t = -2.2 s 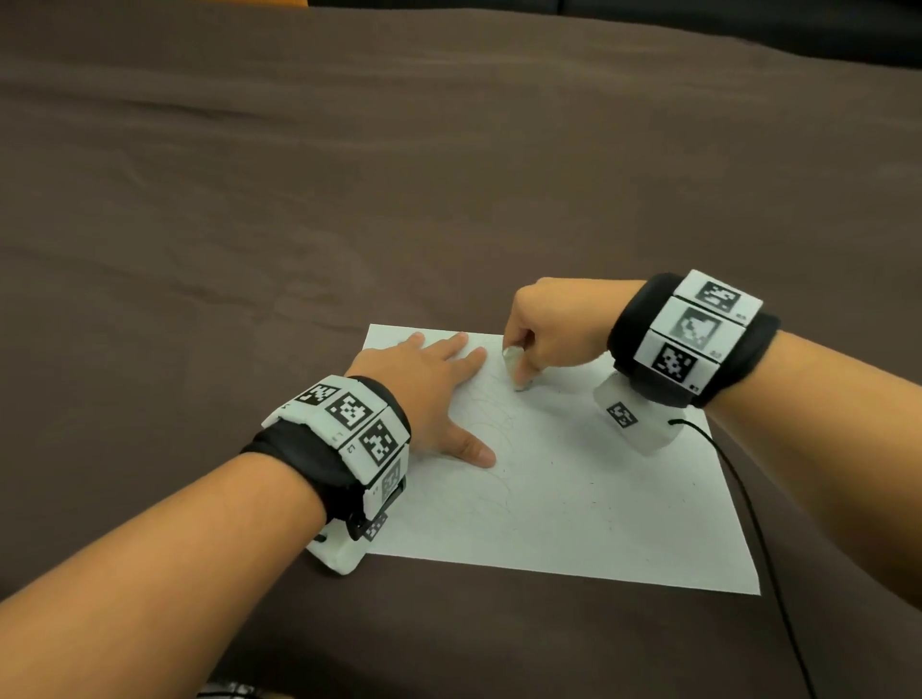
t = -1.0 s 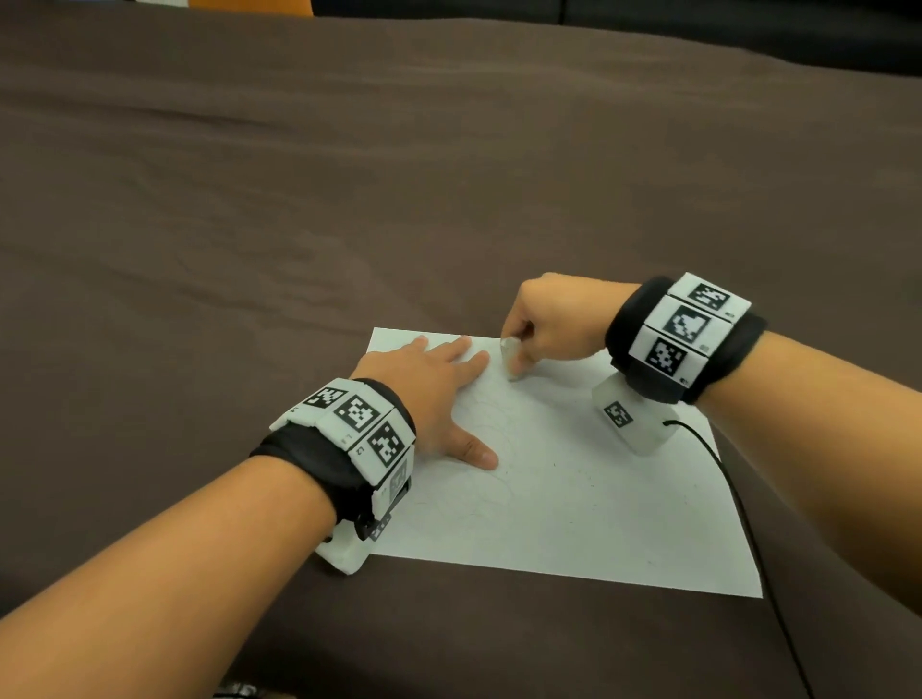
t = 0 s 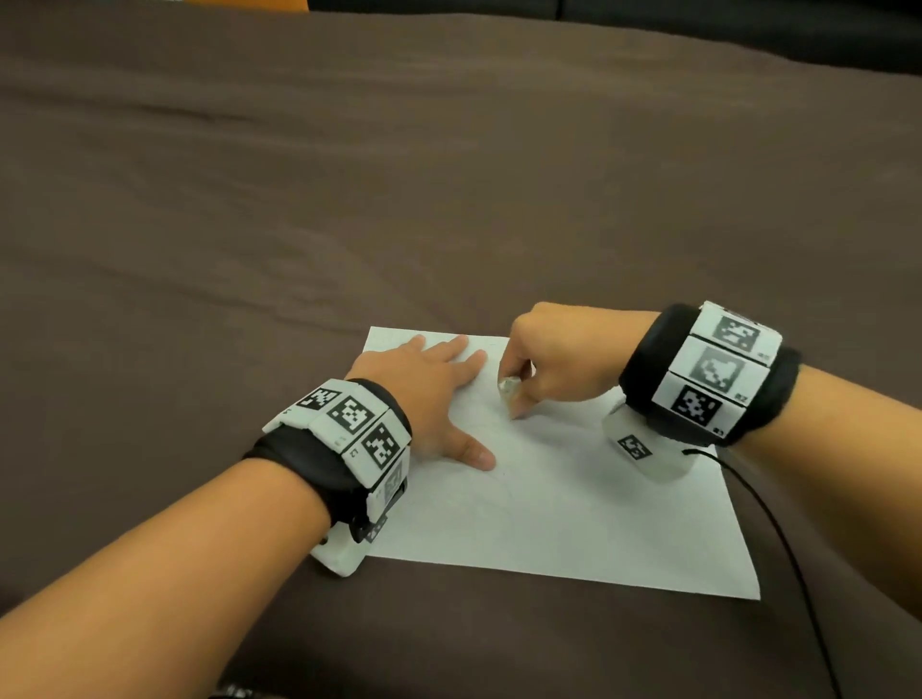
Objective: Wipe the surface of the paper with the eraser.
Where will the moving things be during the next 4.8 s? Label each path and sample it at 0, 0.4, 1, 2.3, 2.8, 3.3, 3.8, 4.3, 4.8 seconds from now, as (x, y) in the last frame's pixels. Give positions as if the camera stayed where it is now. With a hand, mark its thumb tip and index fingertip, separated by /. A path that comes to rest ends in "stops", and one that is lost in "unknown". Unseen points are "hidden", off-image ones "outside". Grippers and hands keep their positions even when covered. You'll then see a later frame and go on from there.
small white eraser: (509, 391) (499, 330) (512, 337) (506, 344) (516, 328) (505, 425) (507, 434) (512, 361) (514, 336)
right hand: (514, 397)/(519, 404) (505, 334)/(505, 345) (520, 343)/(524, 355) (511, 350)/(515, 362) (514, 339)/(516, 346) (504, 445)/(517, 440) (515, 431)/(536, 440) (520, 359)/(533, 373) (516, 343)/(521, 356)

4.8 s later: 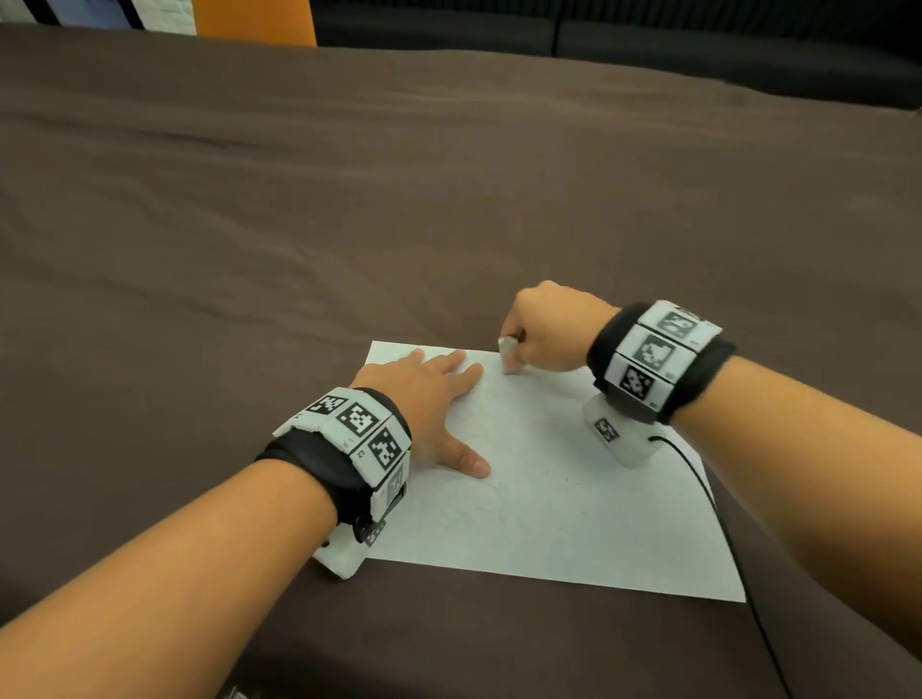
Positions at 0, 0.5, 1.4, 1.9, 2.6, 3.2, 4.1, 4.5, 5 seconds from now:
small white eraser: (507, 350) (497, 406) (496, 389) (501, 379) (500, 421) (495, 455) (500, 456) (498, 526) (499, 438)
left hand: (491, 470)/(482, 360) (490, 471)/(482, 364) (485, 481)/(477, 377) (485, 487)/(473, 377) stops
right hand: (510, 357)/(514, 369) (499, 415)/(505, 418) (501, 401)/(510, 406) (505, 389)/(512, 398) (504, 426)/(524, 432) (497, 449)/(530, 455) (500, 465)/(521, 469) (497, 522)/(536, 525) (503, 440)/(518, 449)

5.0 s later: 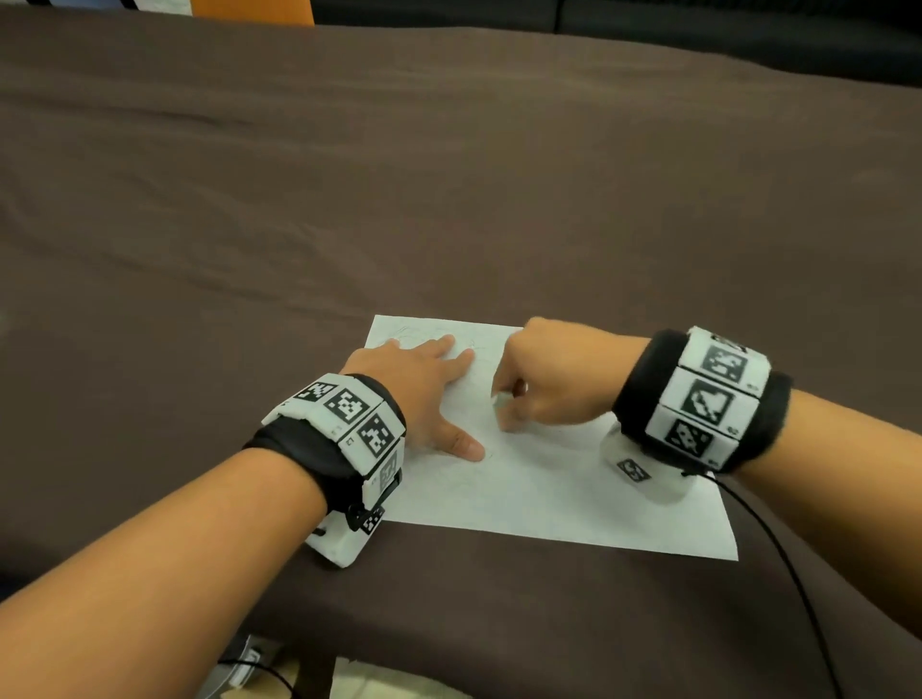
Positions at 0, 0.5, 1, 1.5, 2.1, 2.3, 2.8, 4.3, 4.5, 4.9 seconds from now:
small white eraser: (501, 405) (515, 338) (508, 398) (495, 348) (500, 328) (500, 350) (485, 384) (500, 319) (489, 374) (500, 326)
left hand: (488, 455)/(475, 347) (489, 455)/(477, 347) (476, 436)/(473, 342) stops
right hand: (505, 407)/(520, 416) (518, 347)/(523, 358) (510, 412)/(510, 415) (504, 344)/(513, 355) (504, 330)/(507, 341) (504, 359)/(509, 366) (491, 387)/(507, 390) (502, 323)/(501, 338) (494, 372)/(510, 382) (498, 339)/(503, 347)

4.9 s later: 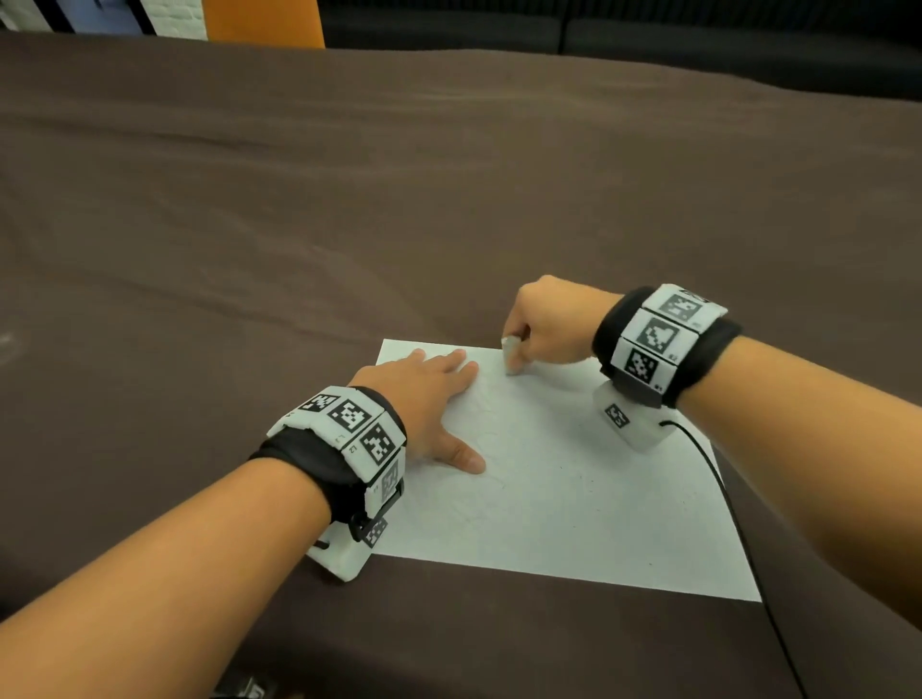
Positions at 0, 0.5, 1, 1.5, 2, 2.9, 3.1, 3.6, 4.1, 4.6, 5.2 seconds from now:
small white eraser: (510, 352) (504, 417) (500, 464) (498, 457) (494, 450) (499, 483) (495, 489) (503, 444) (512, 440) (512, 426) (511, 408)
right hand: (508, 365)/(513, 372) (506, 426)/(517, 426) (499, 460)/(531, 462) (499, 445)/(542, 456) (494, 438)/(534, 443) (498, 491)/(513, 491) (493, 486)/(509, 487) (504, 450)/(509, 451) (513, 448)/(518, 448) (512, 442)/(521, 442) (510, 422)/(511, 425)

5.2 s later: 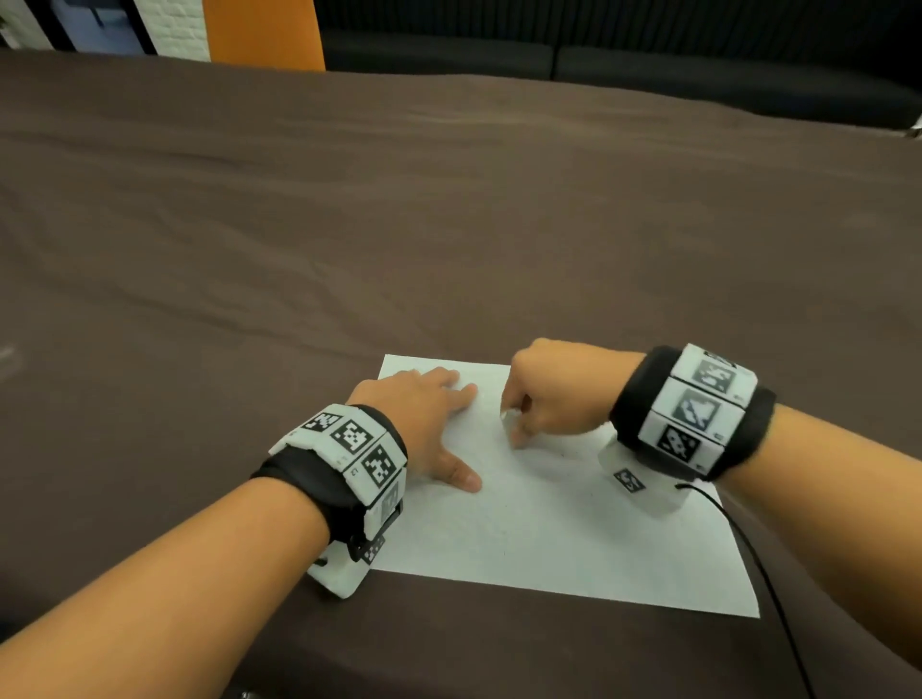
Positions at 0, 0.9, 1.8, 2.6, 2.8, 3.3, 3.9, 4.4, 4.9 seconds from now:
small white eraser: (511, 422) (483, 357) (502, 360) (494, 392) (500, 357) (490, 359) (479, 377) stops
right hand: (512, 437)/(512, 439) (491, 360)/(491, 374) (506, 368)/(504, 374) (498, 399)/(505, 403) (508, 360)/(509, 371) (497, 360)/(502, 372) (488, 376)/(506, 384) (481, 381)/(500, 389) (485, 382)/(501, 391)

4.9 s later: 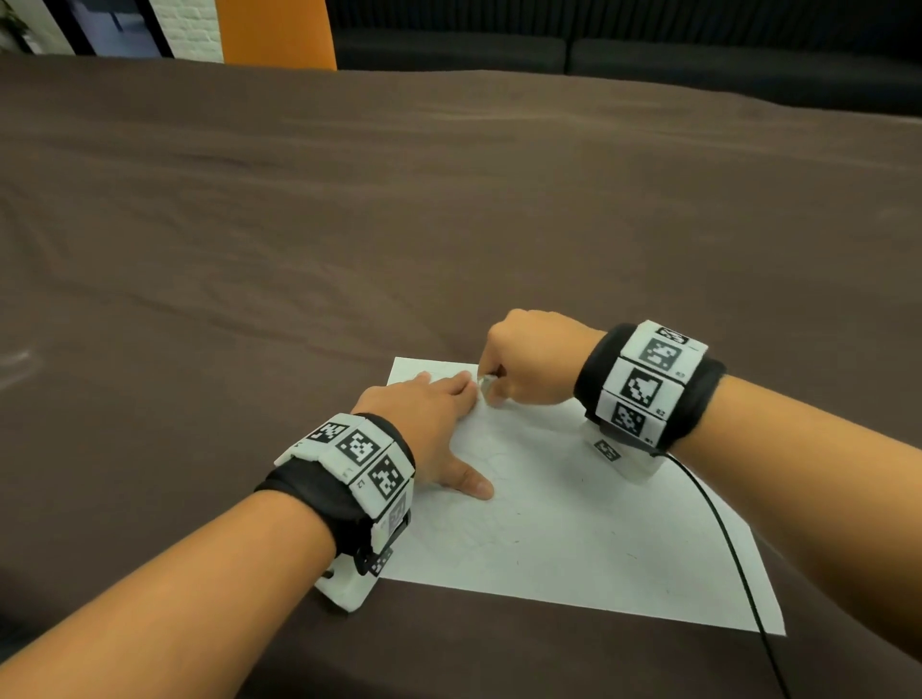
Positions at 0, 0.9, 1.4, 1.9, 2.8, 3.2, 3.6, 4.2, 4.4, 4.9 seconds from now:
small white eraser: (487, 386) (505, 393) (492, 417) (480, 424) (494, 443) (508, 393) (503, 417) (483, 410) (485, 449) (487, 404)
left hand: (495, 491)/(479, 382) (494, 490)/(478, 381) (495, 491)/(478, 386) (495, 493)/(482, 400) (485, 499)/(471, 381) (486, 499)/(473, 383) (485, 499)/(472, 381) (487, 499)/(473, 383) (487, 499)/(474, 382) (475, 497)/(468, 387)
right hand: (496, 385)/(513, 394) (508, 411)/(509, 411) (496, 432)/(509, 435) (480, 440)/(491, 437) (505, 437)/(529, 440) (514, 400)/(521, 408) (503, 436)/(503, 432) (485, 428)/(496, 429) (491, 449)/(508, 454) (494, 411)/(508, 414)

